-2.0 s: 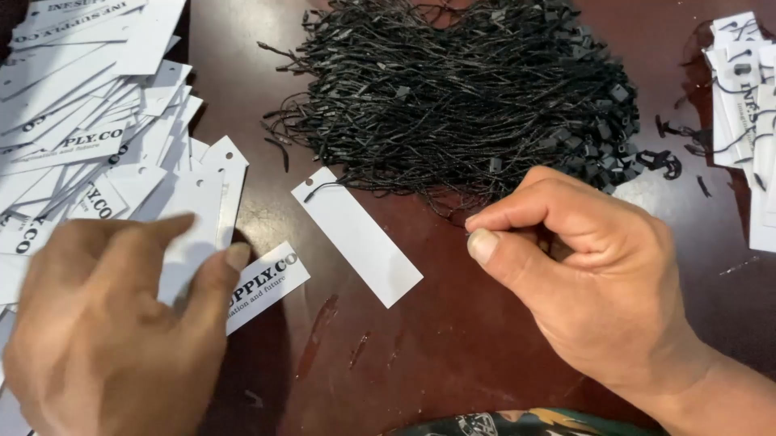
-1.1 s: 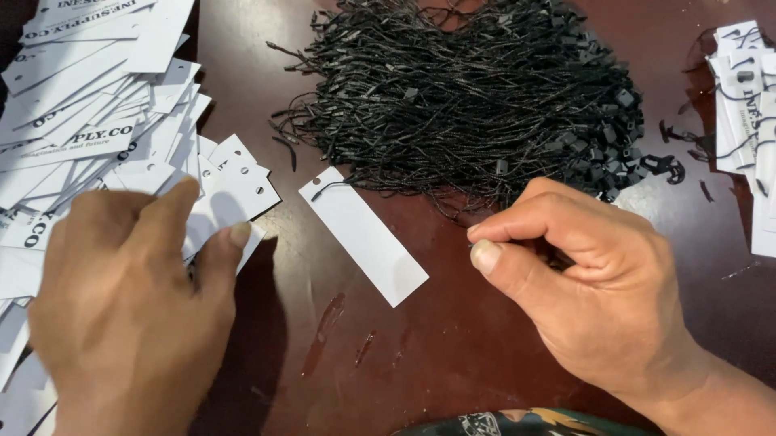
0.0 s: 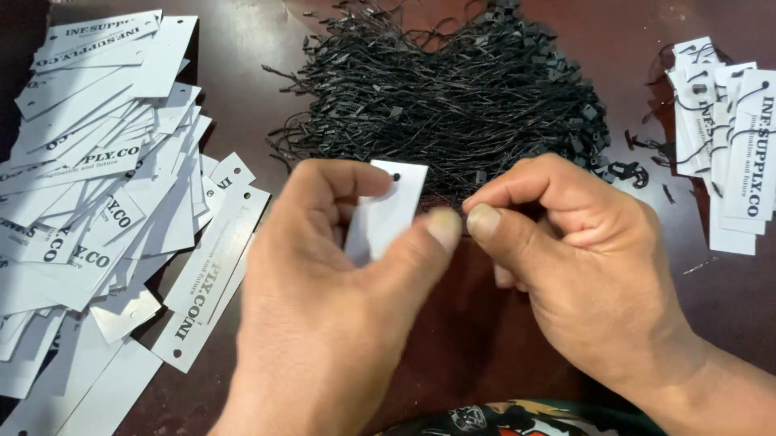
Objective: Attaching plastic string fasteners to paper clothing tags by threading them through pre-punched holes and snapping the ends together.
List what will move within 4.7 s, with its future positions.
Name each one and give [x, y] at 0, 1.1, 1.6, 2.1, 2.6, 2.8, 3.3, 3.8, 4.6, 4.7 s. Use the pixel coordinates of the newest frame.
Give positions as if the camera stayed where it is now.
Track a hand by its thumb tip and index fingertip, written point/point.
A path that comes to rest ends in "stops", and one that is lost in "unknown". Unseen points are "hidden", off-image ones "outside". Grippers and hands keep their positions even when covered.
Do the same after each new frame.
white printed paper tag: [383, 218] [448, 245] [453, 283] [443, 297] [439, 301] [444, 298] [487, 244] [477, 237] [531, 118] [519, 115]
black string fastener: [461, 210] [409, 200] [404, 197] [402, 193] [465, 219] [468, 212] [489, 223] [305, 117] [481, 226] [481, 239]
left hand: [382, 213]/[387, 195] [455, 259]/[473, 208] [456, 220]/[467, 196] [452, 218]/[457, 223] [442, 211]/[442, 241] [437, 205]/[434, 242] [486, 51]/[479, 127] [212, 11]/[239, 80] [340, 284]/[328, 298] [355, 288]/[338, 312]
right hand: [473, 218]/[470, 217] [471, 219]/[474, 223] [469, 213]/[473, 212] [459, 239]/[474, 235] [465, 236]/[472, 224] [475, 224]/[474, 212] [528, 213]/[481, 176] [505, 261]/[486, 232] [612, 140]/[623, 148] [585, 161]/[602, 143]

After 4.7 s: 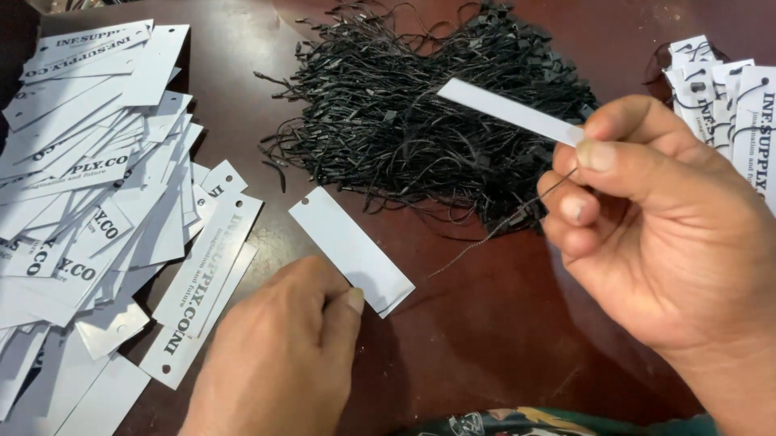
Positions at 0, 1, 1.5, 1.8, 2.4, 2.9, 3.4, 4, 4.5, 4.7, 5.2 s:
white printed paper tag: [514, 114] [513, 148] [529, 122] [492, 115] [406, 160] [509, 213] [471, 251] [507, 203] [513, 209] [508, 175] [532, 189]
black string fastener: [479, 242] [549, 188] [561, 161] [556, 204] [467, 189] [537, 201] [502, 213] [526, 181] [542, 176] [551, 144] [535, 183]
left hand: [351, 296]/[334, 321] [443, 185]/[460, 100] [424, 180]/[468, 85] [423, 150]/[439, 83] [393, 166]/[396, 198] [511, 240]/[511, 229] [471, 220]/[453, 226] [474, 251]/[484, 259] [507, 253]/[485, 207] [496, 216]/[467, 240] [505, 232]/[477, 280]
right hand: [584, 160]/[601, 140] [528, 214]/[517, 157] [616, 176]/[552, 97] [587, 213]/[533, 203] [515, 247]/[487, 251] [518, 202]/[510, 217] [533, 236]/[500, 177] [552, 165]/[522, 146] [571, 157]/[523, 145] [590, 142]/[526, 134] [659, 156]/[569, 93]

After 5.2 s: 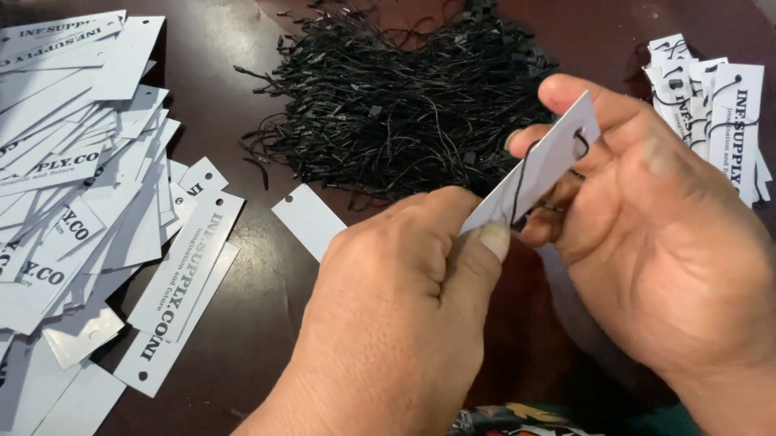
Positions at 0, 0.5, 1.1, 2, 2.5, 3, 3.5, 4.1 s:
white printed paper tag: [519, 188] [523, 185] [547, 161] [515, 209] [513, 198] [551, 257] [520, 195] [531, 183]
black string fastener: [521, 182] [509, 191] [536, 181] [547, 174] [542, 171] [589, 202] [591, 150] [559, 156]
left hand: [492, 232]/[465, 281] [497, 224]/[468, 265] [470, 221]/[455, 219] [478, 215]/[501, 247] [502, 226]/[490, 232] [514, 243]/[519, 254] [547, 202]/[561, 123] [518, 205]/[538, 197]
right hand: [645, 154]/[555, 91] [581, 212]/[501, 173] [567, 253]/[491, 159] [545, 200]/[541, 173] [555, 192]/[547, 179] [584, 195]/[562, 179] [587, 165]/[590, 186] [571, 172]/[573, 164]

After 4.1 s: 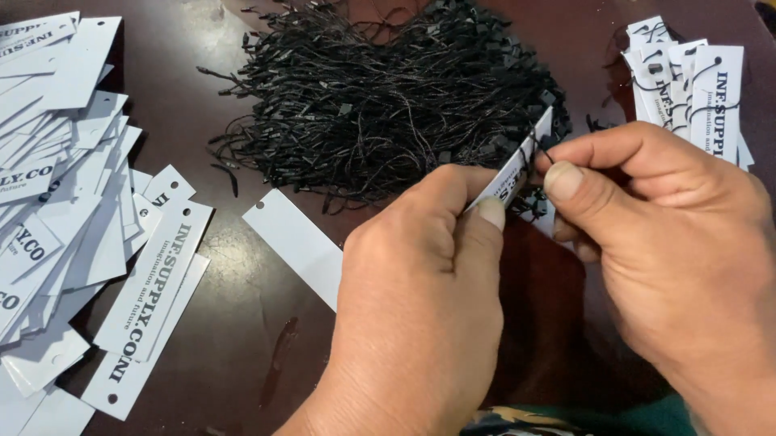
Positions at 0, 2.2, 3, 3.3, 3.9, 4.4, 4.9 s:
white printed paper tag: [503, 182] hidden [650, 75] [641, 76] [620, 96] [664, 126] [644, 181]
black string fastener: [533, 151] hidden hidden [623, 30] [582, 60] [642, 78] [634, 122]
stack of strung white tags: [686, 97] [686, 97] [683, 44] [678, 30] [677, 87] [710, 154] [741, 211]
left hand: [491, 206]/[512, 196] [286, 290]/[306, 262] [329, 295]/[338, 259] [323, 302]/[335, 265] [329, 297]/[332, 259] [335, 297]/[334, 254] [329, 295]/[329, 259]

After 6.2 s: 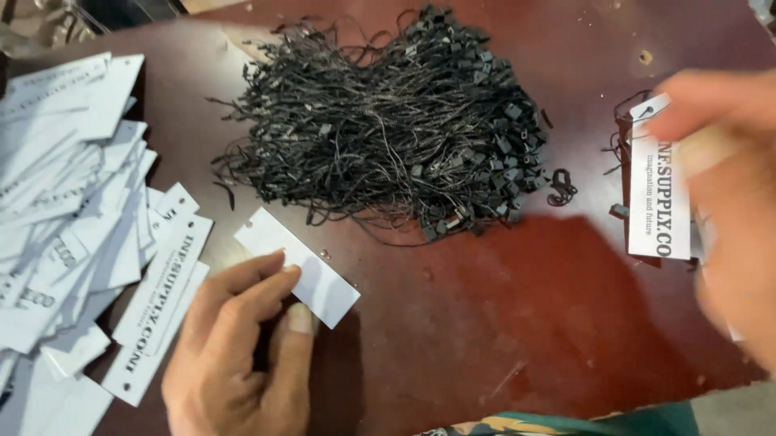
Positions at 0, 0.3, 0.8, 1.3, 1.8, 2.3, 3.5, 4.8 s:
left hand: [293, 301]/[295, 279] [279, 302]/[287, 269] [186, 319]/[157, 215] [261, 305]/[256, 273] [233, 309]/[228, 273] [173, 305]/[143, 283] [221, 293]/[213, 276] [230, 302]/[220, 276]

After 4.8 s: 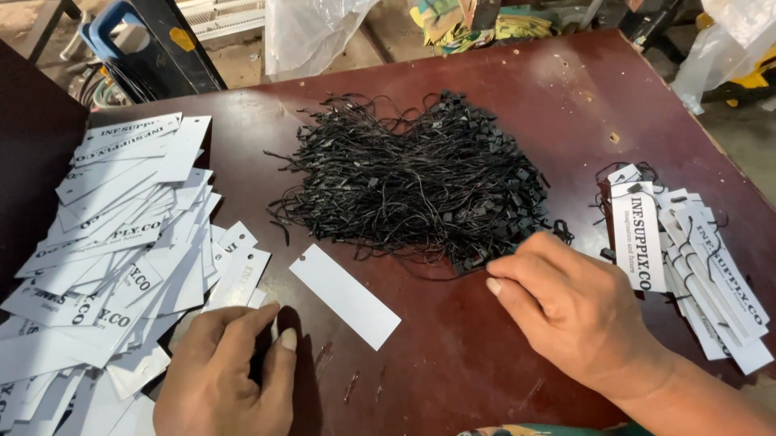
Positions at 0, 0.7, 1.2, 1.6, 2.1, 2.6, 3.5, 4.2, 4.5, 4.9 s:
black string fastener: hidden hidden [533, 203] [563, 193] [606, 177] [586, 236] [418, 324] [401, 293] [420, 300] [391, 310]
left hand: [285, 330]/[276, 306] [282, 329]/[276, 308] [486, 255]/[480, 177] [484, 204]/[490, 211] [456, 201]/[468, 214] [451, 204]/[475, 217] [438, 337]/[417, 321] [430, 289]/[428, 293] [396, 292]/[395, 304] [384, 298]/[383, 327]
right hand: [493, 272]/[495, 275] [483, 250]/[502, 269] [552, 208]/[535, 210] [584, 188]/[586, 180] [697, 160]/[687, 147] [675, 260]/[655, 238] [427, 304]/[406, 313] [404, 258]/[397, 252] [405, 270]/[401, 268] [400, 296]/[402, 298]

